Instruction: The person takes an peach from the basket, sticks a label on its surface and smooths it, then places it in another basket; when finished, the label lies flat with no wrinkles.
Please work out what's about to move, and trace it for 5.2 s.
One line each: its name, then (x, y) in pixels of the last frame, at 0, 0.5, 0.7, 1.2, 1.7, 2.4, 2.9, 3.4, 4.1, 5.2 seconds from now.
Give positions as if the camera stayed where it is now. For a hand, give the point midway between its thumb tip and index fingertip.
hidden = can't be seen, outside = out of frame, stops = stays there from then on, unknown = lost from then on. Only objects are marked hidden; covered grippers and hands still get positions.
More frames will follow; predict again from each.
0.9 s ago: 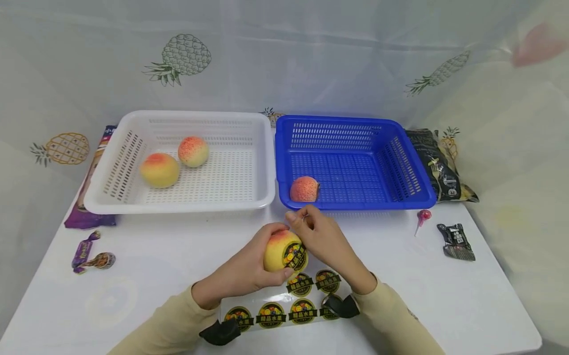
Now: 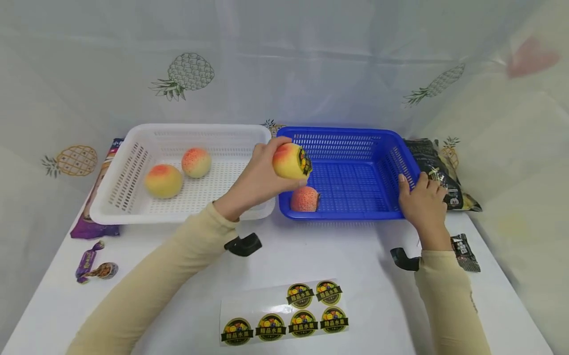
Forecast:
yellow peach with label: (291, 163) (312, 156) (309, 161) (309, 172) (309, 174) (304, 174) stops
left hand: (301, 162) (322, 154) (319, 160) (317, 167) (316, 169) (269, 161) (129, 202) (127, 210) stops

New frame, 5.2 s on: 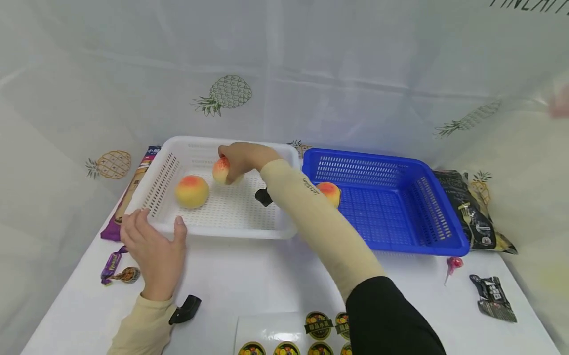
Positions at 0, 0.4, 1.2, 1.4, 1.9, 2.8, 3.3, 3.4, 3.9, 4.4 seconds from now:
pale peach with speckled red top: (226, 172) (272, 214) (301, 272) stops
white sticker sheet: (295, 337) (295, 337) (295, 337) (295, 337) (295, 337) (306, 344) (301, 337) (301, 340) (287, 345) (306, 325)
round black and gold label: (318, 325) (318, 325) (318, 325) (318, 325) (318, 325) (318, 325) (322, 333) (320, 336) (314, 328) (334, 295)
round black and gold label: (343, 324) (343, 324) (343, 324) (343, 324) (343, 324) (343, 324) (354, 342) (354, 343) (354, 309) (355, 274)
left hand: (158, 217) (159, 217) (164, 220) (164, 220) (166, 233) (256, 314) (246, 308) (252, 309) (292, 339) (314, 309)
right hand: (224, 172) (269, 219) (300, 276) (298, 275) (300, 273) (327, 316) (324, 323) (324, 326) (314, 312) (327, 320)

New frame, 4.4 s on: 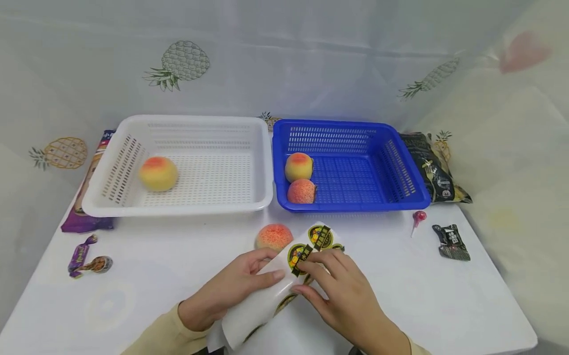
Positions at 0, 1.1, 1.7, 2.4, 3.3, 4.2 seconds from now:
pale peach with speckled red top: (274, 239) (274, 239) (274, 239) (275, 241) (282, 253) (282, 247)
white sticker sheet: (276, 289) (287, 313) stops
round black and gold label: (300, 258) (317, 273) (319, 268) (314, 262) (302, 235) (294, 237)
round black and gold label: (321, 237) (329, 284) (326, 281) (325, 281) hidden hidden
left hand: (286, 275) (292, 306) (279, 294) (275, 247) (285, 246) (283, 239)
right hand: (296, 282) (326, 276) (330, 271) (324, 264) (312, 244) (289, 257)

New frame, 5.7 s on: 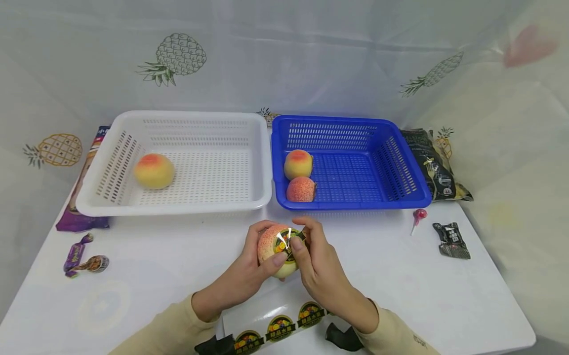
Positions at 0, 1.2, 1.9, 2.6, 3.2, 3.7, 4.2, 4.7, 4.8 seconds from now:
pale peach with speckled red top: (279, 250) (280, 255) (277, 247) (274, 245) (280, 249) (279, 247) (278, 219) (324, 165) (330, 164)
round black and gold label: (289, 245) (291, 256) (281, 248) (279, 246) (286, 248) (286, 248) (293, 220) (336, 167) (340, 165)
left hand: (282, 242) (286, 250) (281, 233) (277, 228) (287, 243) (285, 243) (290, 216) (335, 166) (341, 165)
right hand: (294, 233) (290, 242) (287, 236) (289, 229) (290, 236) (329, 213) (424, 174) stops

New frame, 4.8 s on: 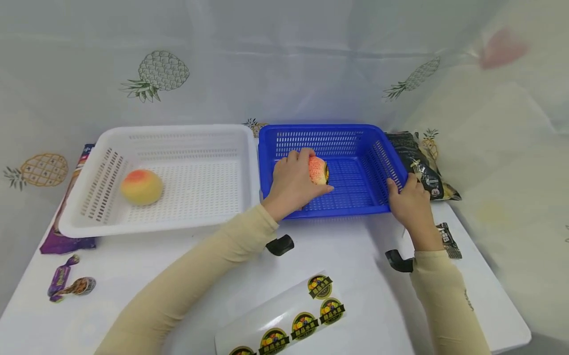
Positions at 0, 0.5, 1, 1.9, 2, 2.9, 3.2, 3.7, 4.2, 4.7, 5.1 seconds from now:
pale peach with speckled red top: (315, 172) (324, 189) (324, 192) (322, 197) stops
round black and gold label: (325, 173) (335, 189) hidden hidden hidden (332, 197) stops
left hand: (326, 173) (335, 190) (338, 194) (329, 192) (323, 190) (241, 281) (159, 243) (136, 229) (137, 232) stops
right hand: (409, 175) (409, 176) (410, 177) (410, 177) (411, 178) (409, 171) (353, 161) (185, 155) (118, 190) (122, 185) (144, 183)

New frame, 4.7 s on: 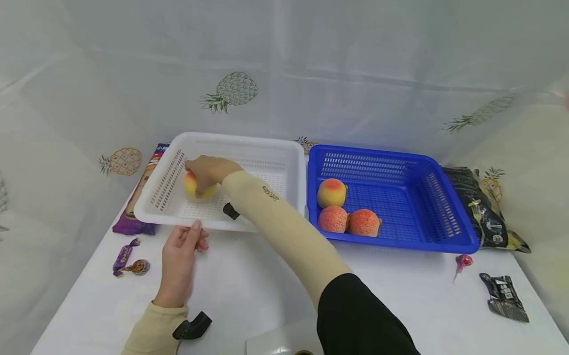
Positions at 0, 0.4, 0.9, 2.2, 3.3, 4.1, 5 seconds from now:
yellow peach with red top: (201, 184) (220, 184) (289, 277) (320, 278) stops
white sticker sheet: (282, 342) (282, 342) (282, 342) (282, 342) (295, 328) (287, 334) (313, 353)
round black and gold label: (356, 315) (356, 315) (356, 315) (356, 315) (332, 295) (326, 288) (352, 289)
left hand: (196, 228) (196, 230) (195, 231) (229, 255) (319, 321) (320, 300) (339, 340)
right hand: (188, 184) (215, 186) (283, 277) (360, 299) (345, 287) (330, 305) (367, 293)

